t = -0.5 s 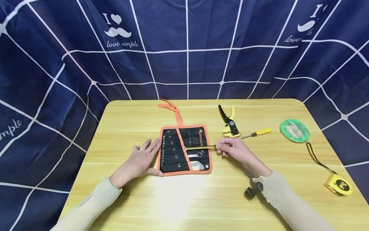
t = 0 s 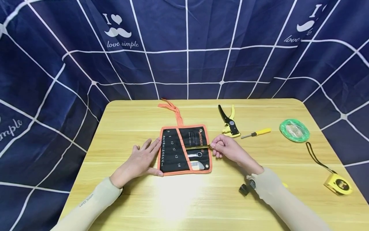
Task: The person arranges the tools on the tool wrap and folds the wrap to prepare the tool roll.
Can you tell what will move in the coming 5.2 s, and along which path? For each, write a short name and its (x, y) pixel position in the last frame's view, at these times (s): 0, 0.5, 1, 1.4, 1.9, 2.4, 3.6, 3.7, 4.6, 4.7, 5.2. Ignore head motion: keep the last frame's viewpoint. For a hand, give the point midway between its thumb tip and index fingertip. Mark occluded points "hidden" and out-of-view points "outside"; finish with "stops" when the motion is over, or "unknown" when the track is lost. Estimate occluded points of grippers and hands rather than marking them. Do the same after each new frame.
right hand: (217, 146) (213, 147) (210, 147) (207, 147) (205, 146) (205, 145) (244, 142) (248, 143) (285, 166) (289, 169) (299, 180)

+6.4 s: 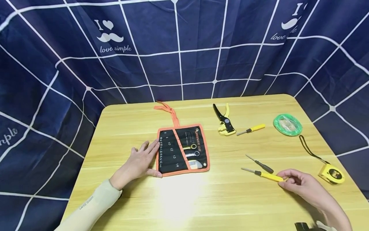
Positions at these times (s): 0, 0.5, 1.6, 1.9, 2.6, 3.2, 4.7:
yellow-handled screwdriver: (265, 175) (256, 175) (253, 175) (251, 173) (245, 156) (234, 145) (199, 137)
right hand: (286, 182) (286, 181) (276, 181) (275, 176) (272, 162) (263, 148) (220, 136)

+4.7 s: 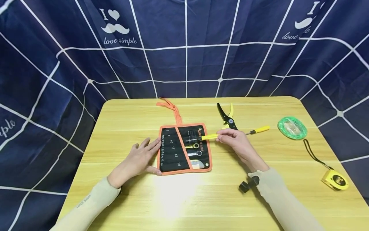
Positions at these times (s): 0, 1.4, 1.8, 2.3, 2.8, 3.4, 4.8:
yellow-handled screwdriver: (205, 137) (191, 139) stops
right hand: (223, 136) (207, 137) (205, 137) (202, 138) (201, 139) (198, 138) (200, 141)

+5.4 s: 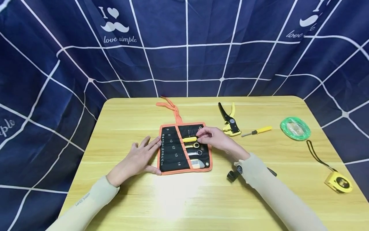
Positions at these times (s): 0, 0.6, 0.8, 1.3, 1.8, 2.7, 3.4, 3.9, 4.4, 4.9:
yellow-handled screwdriver: (259, 131) (259, 131) (259, 131) (259, 131) (259, 131) (262, 133) (256, 138) (241, 132) (223, 136) (208, 132)
right hand: (203, 139) (228, 130) (238, 127) (262, 122) (271, 127) (275, 134) (273, 137) (259, 130) (241, 129) (225, 126)

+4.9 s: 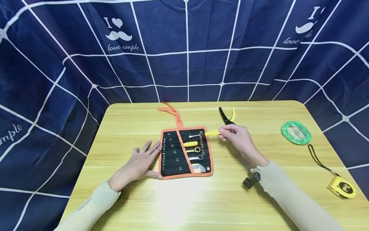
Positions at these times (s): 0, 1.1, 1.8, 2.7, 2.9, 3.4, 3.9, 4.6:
yellow-handled screwdriver: (208, 134) (192, 137) (188, 138) stops
right hand: (226, 130) (206, 134) (200, 136) (199, 137) (199, 138) (199, 139) (200, 137) (209, 137)

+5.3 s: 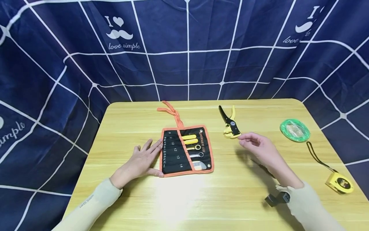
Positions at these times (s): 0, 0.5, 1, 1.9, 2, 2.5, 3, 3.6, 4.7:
black-handled screwdriver: (264, 169) (264, 169) (264, 169) (263, 160) (262, 156) (241, 141) (216, 134) (198, 130) (186, 133)
right hand: (245, 140) (274, 157) (283, 174) (280, 167) (279, 163) (257, 144) (232, 134) (213, 130) (198, 132)

